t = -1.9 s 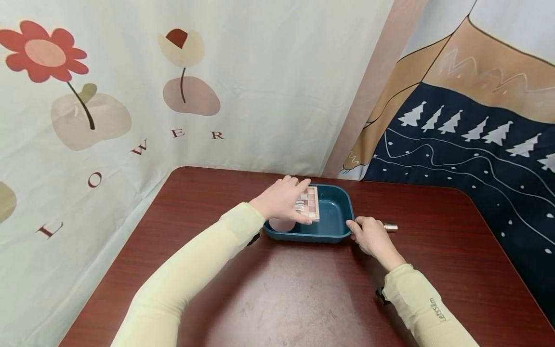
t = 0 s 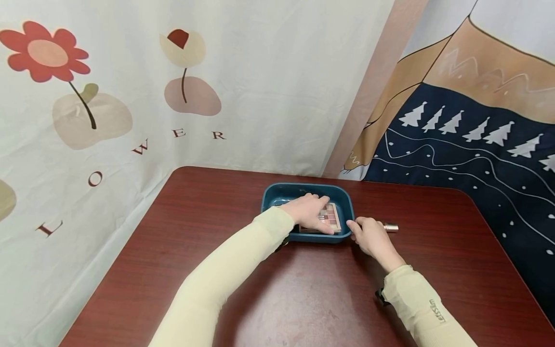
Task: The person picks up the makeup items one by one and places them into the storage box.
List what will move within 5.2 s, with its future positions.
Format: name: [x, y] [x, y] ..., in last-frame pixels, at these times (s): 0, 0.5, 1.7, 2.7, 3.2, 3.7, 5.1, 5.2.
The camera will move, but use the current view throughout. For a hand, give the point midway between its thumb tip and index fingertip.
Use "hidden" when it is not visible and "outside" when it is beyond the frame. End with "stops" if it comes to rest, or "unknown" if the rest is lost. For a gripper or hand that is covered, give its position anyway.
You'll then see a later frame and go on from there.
left hand: [324, 215] [320, 218] [304, 204] [277, 208] [264, 210] [258, 214] [255, 226] [255, 226]

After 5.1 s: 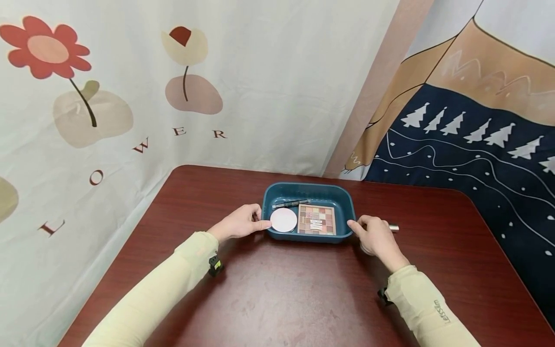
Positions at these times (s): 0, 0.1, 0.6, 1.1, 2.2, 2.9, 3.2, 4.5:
small round white-lidded jar: hidden hidden [369, 244] [371, 243] [371, 242] [371, 241] [373, 237] [364, 221]
right hand: [346, 228] [346, 228] [356, 228] [363, 234] [363, 242] [363, 241] [364, 237] [356, 218]

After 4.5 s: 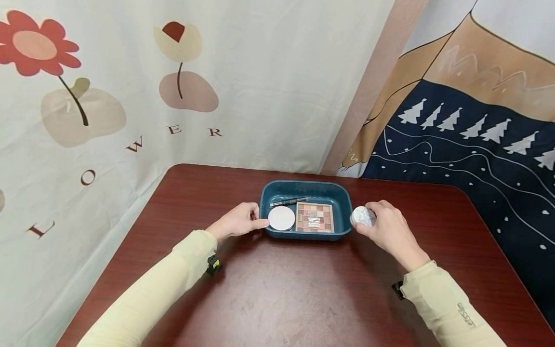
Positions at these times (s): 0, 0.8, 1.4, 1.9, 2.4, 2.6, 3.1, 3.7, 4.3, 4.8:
small round white-lidded jar: [362, 219] [351, 215] [345, 213] [342, 216] [339, 218] [338, 218] [337, 218] [333, 220] stops
right hand: [354, 216] [342, 213] [335, 212] [331, 213] [328, 216] [326, 215] [324, 217] [321, 219] stops

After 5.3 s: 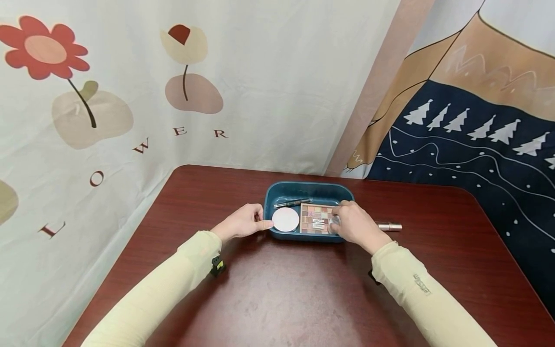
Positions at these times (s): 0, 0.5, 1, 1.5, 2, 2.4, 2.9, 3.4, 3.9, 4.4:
lip gloss tube with gold cap: [388, 227] [388, 227] [388, 227] [388, 227] [388, 227] [381, 224] [381, 224] [380, 224] [380, 224] [377, 220]
right hand: [324, 220] [335, 210] [352, 207] [364, 212] [368, 218] [368, 223] [372, 225] [375, 226] [374, 226] [371, 221]

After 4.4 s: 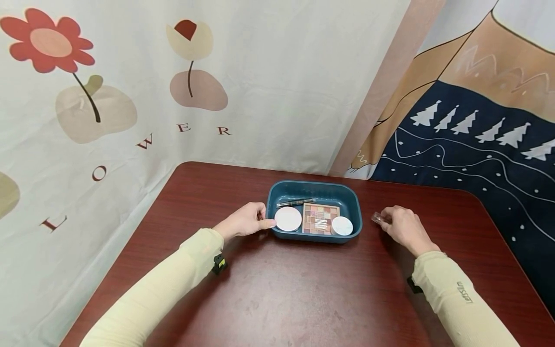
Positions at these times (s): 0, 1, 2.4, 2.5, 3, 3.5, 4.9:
lip gloss tube with gold cap: [382, 223] [372, 210] [357, 197] [357, 197] [350, 197] [344, 199] [335, 208]
right hand: [375, 222] [365, 208] [348, 192] [347, 192] [341, 191] [335, 197] [329, 205]

